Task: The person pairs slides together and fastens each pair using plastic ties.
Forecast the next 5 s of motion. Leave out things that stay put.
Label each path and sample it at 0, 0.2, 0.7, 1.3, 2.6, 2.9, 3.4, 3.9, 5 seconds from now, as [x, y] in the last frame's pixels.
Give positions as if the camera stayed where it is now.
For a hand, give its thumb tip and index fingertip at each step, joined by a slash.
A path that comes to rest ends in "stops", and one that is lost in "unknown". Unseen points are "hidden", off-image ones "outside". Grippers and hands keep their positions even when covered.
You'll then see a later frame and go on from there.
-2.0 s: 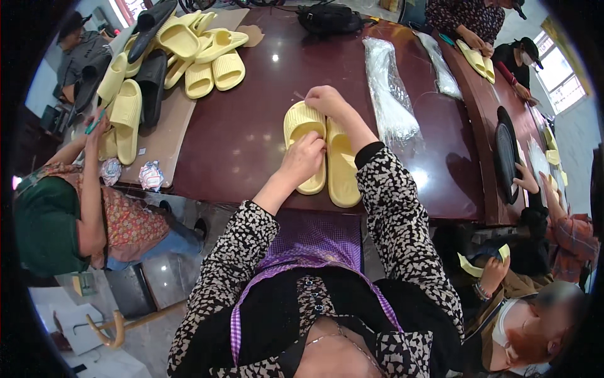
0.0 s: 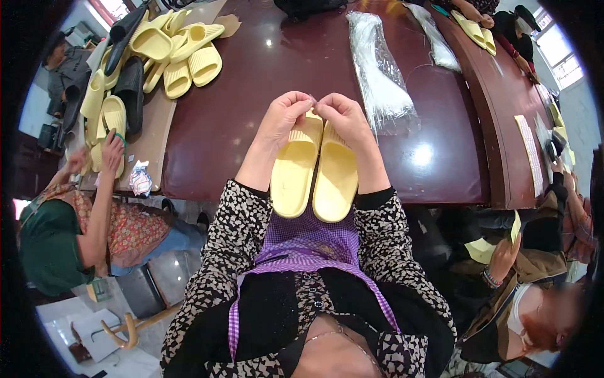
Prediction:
pale yellow slide sandal: [295, 164] [295, 164] [295, 164] [295, 164] [319, 155] [459, 106] [446, 113] stops
pale yellow slide sandal: [337, 170] [337, 170] [337, 170] [337, 170] [361, 128] [496, 109] [448, 92] stops
thin clear plastic tie: hidden hidden hidden hidden hidden hidden [375, 137] [358, 156] [349, 154]
left hand: [311, 102]/[312, 104] [309, 99]/[310, 99] [304, 100]/[305, 98] [304, 102]/[305, 101] [263, 127]/[265, 122] [264, 128]/[266, 122] [265, 129]/[267, 121] [330, 149]/[333, 145] [336, 184]/[337, 183]
right hand: [317, 111]/[316, 112] [322, 104]/[321, 108] [323, 110]/[323, 114] [317, 107]/[316, 108] [351, 143]/[357, 147] [482, 106]/[487, 109] [375, 148]/[383, 150] [360, 180]/[363, 180] [376, 121]/[371, 104]

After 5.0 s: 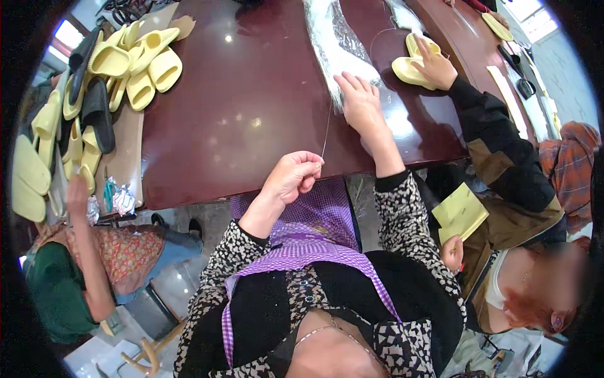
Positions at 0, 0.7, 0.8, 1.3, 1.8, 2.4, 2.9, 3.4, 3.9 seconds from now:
thin clear plastic tie: [327, 132] [305, 165] [296, 170] [267, 171] [249, 195] [254, 149] [260, 116] [238, 59] hidden
left hand: [318, 164]/[319, 163] [267, 236]/[269, 234] [258, 240]/[260, 237] [235, 252]/[237, 249] [238, 231]/[240, 228] [217, 250]/[217, 246] [192, 305]/[195, 303] [122, 209]/[127, 207] [175, 264]/[180, 262]
right hand: [347, 95]/[340, 79] [355, 89]/[346, 73] [355, 88]/[346, 73] [356, 82]/[349, 71] [264, 170]/[253, 165] [273, 155]/[269, 152] [282, 122]/[279, 119] [254, 79]/[254, 77] [240, 79]/[244, 77]

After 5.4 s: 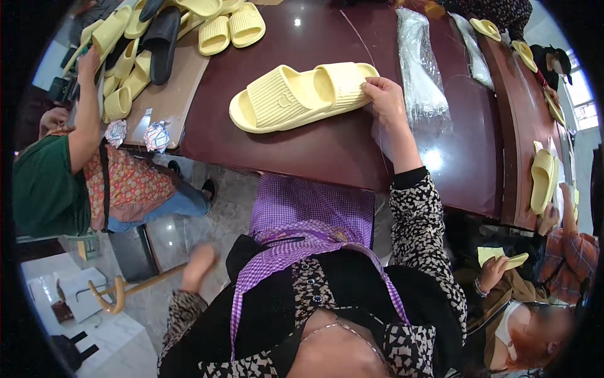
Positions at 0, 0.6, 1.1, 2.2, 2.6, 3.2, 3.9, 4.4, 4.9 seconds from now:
thin clear plastic tie: [370, 61] [385, 69] hidden [441, 85] [370, 179] [366, 193] [361, 155] [360, 132] [350, 121]
pale yellow slide sandal: [288, 100] [290, 102] [277, 116] [330, 129] stops
pale yellow slide sandal: [335, 92] [351, 105] [366, 137] [374, 144] stops
left hand: [219, 254]/[217, 252] [240, 119]/[253, 122] [221, 81]/[232, 81] [388, 148]/[392, 150] [366, 201]/[366, 197] [353, 213]/[352, 210] [350, 159]/[347, 159] [343, 135]/[342, 133] [334, 129]/[337, 125]
right hand: [363, 82]/[364, 80] [381, 101]/[381, 98] [398, 100]/[393, 93] [422, 86]/[399, 91] [390, 176]/[398, 159] [385, 200]/[398, 184] [384, 143]/[394, 143] [402, 99]/[407, 105] [376, 79]/[377, 76]

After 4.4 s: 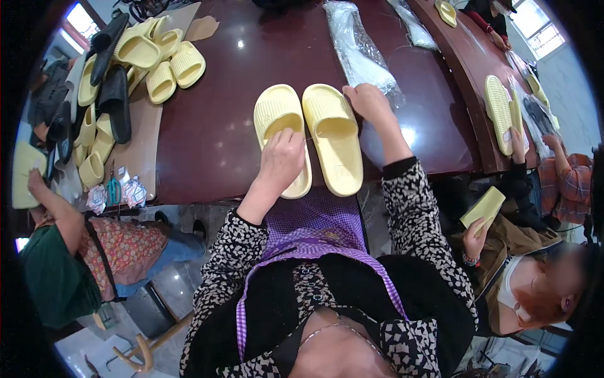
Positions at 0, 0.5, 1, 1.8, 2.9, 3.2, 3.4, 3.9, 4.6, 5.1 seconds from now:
thin clear plastic tie: [316, 135] [303, 129] [267, 82] [313, 78] [302, 86] [302, 90] [303, 90] [302, 94] [302, 90] hidden
pale yellow slide sandal: [282, 137] [282, 137] [282, 137] [282, 137] [282, 137] [282, 137] [282, 137] [282, 137] [282, 137] [301, 132]
pale yellow slide sandal: [334, 139] [334, 139] [334, 139] [334, 139] [334, 139] [334, 139] [334, 139] [334, 139] [332, 142] [345, 133]
left hand: [300, 144]/[298, 142] [290, 140]/[292, 137] [289, 141]/[293, 134] [303, 88]/[303, 86] [297, 87]/[297, 87] [297, 89]/[297, 89] [297, 90]/[297, 89] [297, 93]/[296, 92] [240, 104]/[240, 96] [247, 111]/[247, 104]
right hand: [347, 90]/[354, 94] [316, 79]/[317, 76] [275, 85]/[274, 83] [317, 79]/[313, 76] [309, 89]/[307, 89] [308, 91]/[307, 89] [308, 91]/[307, 90] [310, 91]/[308, 91] [317, 131]/[323, 129] [331, 121]/[338, 130]

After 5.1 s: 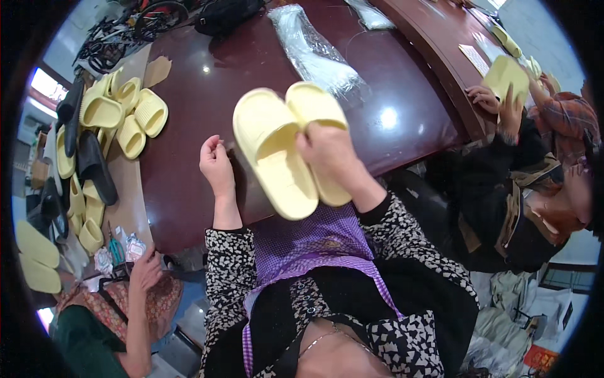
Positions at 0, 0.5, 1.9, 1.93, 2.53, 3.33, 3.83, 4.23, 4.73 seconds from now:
pale yellow slide sandal: [274, 153] [392, 45] hidden hidden hidden hidden hidden hidden hidden
pale yellow slide sandal: [320, 140] [431, 63] hidden hidden hidden hidden hidden hidden hidden
thin clear plastic tie: hidden hidden [303, 132] [301, 132] [300, 159] [300, 131] [300, 113] [312, 111] [289, 86]
pale yellow slide sandal: hidden hidden [192, 97] [192, 97] [192, 97] [192, 97] [185, 121] [208, 127] [236, 156]
pale yellow slide sandal: hidden hidden [224, 80] [224, 80] [224, 80] [224, 80] [217, 96] [237, 104] [273, 129]
right hand: [302, 132]/[313, 138] [386, 65]/[390, 66] [333, 125]/[328, 128] [329, 116]/[323, 115] [317, 105]/[312, 93] [327, 140]/[316, 143] [333, 139]/[323, 140] [315, 126]/[307, 123] [310, 119]/[307, 120]

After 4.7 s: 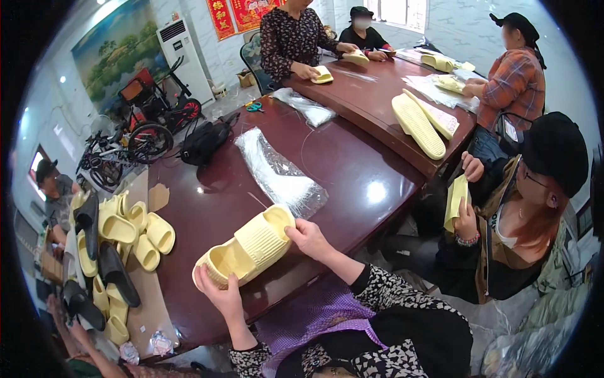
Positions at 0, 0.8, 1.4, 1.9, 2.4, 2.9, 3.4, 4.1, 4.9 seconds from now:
thin clear plastic tie: [264, 204] [245, 211] [256, 239] [272, 271] [280, 271] [288, 293] [271, 255] [263, 207] [224, 231]
pale yellow slide sandal: [231, 266] [227, 266] [246, 266] stops
pale yellow slide sandal: [257, 242] [287, 243] [266, 254] stops
left hand: [228, 277]/[203, 265] [214, 273]/[211, 249] [267, 253]/[267, 242] [295, 286]/[291, 283] [301, 313]/[298, 311] [292, 310]/[288, 310] [268, 271]/[266, 274] [271, 267]/[269, 267] [272, 261]/[270, 257]
right hand: [286, 227]/[286, 228] [283, 194]/[286, 200] [252, 205]/[244, 227] [277, 238]/[274, 263] [286, 273]/[288, 292] [279, 265]/[280, 282] [276, 232]/[291, 237] [267, 207]/[271, 203] [231, 231]/[229, 229]

